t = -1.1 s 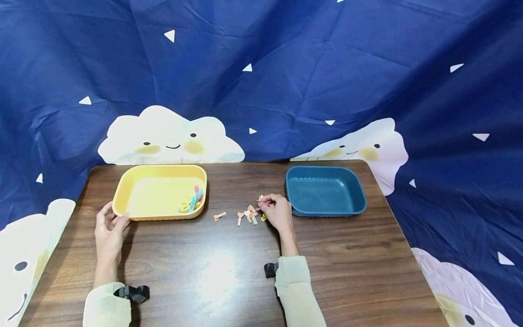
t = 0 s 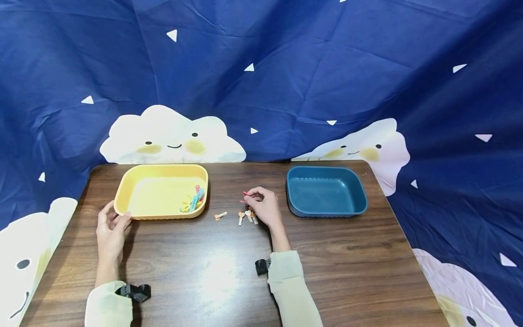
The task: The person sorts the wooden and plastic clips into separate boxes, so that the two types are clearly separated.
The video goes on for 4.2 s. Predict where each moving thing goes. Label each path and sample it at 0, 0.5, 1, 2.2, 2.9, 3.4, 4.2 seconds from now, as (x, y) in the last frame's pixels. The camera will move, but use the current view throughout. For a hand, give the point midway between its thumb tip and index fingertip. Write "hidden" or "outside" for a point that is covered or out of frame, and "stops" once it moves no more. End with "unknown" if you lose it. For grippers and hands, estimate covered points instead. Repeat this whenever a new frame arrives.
red plastic clip: (246, 196) (236, 194) (227, 194) (204, 185) (194, 192) (186, 196) (178, 191)
right hand: (252, 197) (243, 194) (234, 193) (209, 185) (201, 190) (199, 192) (206, 190)

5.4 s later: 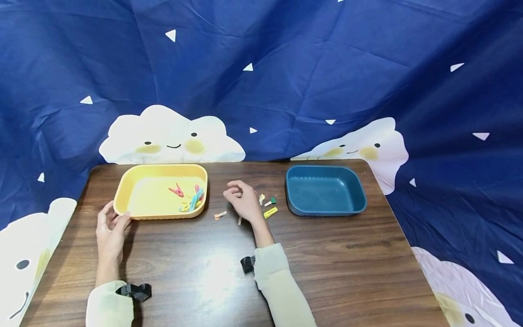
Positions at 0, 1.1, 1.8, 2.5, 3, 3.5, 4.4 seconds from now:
yellow plastic clip: (270, 213) (270, 213) (270, 213) (267, 210) (266, 206) (262, 202) (246, 196)
right hand: (232, 189) (264, 194) (270, 204) (267, 209) (265, 205) (261, 202) (248, 197)

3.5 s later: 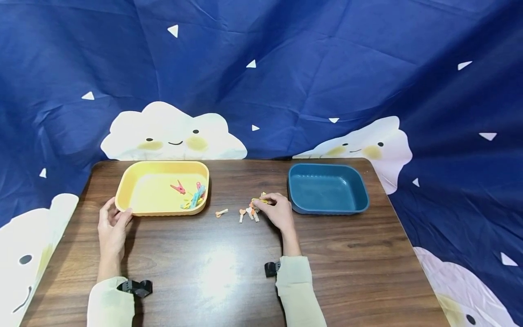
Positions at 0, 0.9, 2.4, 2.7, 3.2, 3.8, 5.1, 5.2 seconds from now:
yellow plastic clip: (264, 201) (248, 195) (223, 188) (217, 188) (205, 190) (195, 193) (193, 200) (193, 200)
right hand: (263, 200) (250, 195) (226, 190) (220, 189) (208, 191) (200, 193) stops

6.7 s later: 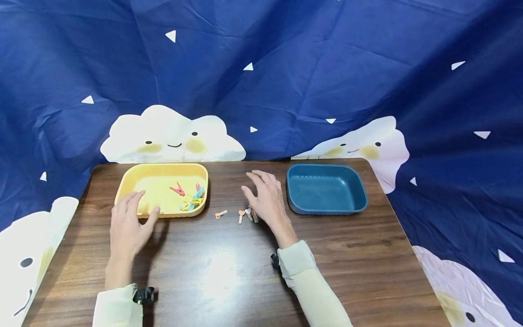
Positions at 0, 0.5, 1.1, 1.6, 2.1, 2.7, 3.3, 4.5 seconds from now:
left hand: (158, 201) (182, 197) (208, 199) (219, 197) (226, 196) (237, 203) (238, 210) (229, 212)
right hand: (251, 180) (271, 176) (289, 177) (299, 179) (313, 180) (336, 181) (354, 185) (368, 196)

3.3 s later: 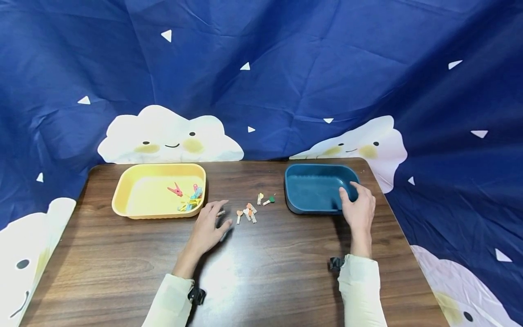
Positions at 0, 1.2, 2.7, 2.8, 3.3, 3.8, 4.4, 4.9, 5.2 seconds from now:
wooden clip with orange decoration: (220, 213) (219, 212) (229, 207) (230, 206) (234, 204) (242, 202) (254, 201) (262, 200) (267, 198)
left hand: (236, 210) (227, 212) (235, 208) (236, 207) (240, 207) (248, 204) (260, 202) (268, 201) (273, 200)
right hand: (352, 185) (367, 195) (366, 199) stops

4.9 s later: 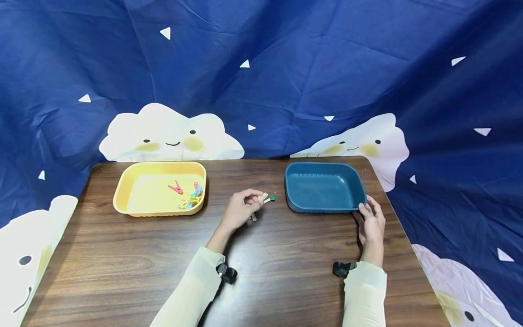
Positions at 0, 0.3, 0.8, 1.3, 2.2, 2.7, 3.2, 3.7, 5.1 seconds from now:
wooden clip with orange decoration: (262, 198) (267, 196) (275, 195) (286, 193) (297, 196) (304, 194) stops
left hand: (268, 200) (273, 198) (282, 196) (293, 195) (303, 197) (302, 197) (292, 193) (278, 189) (270, 195)

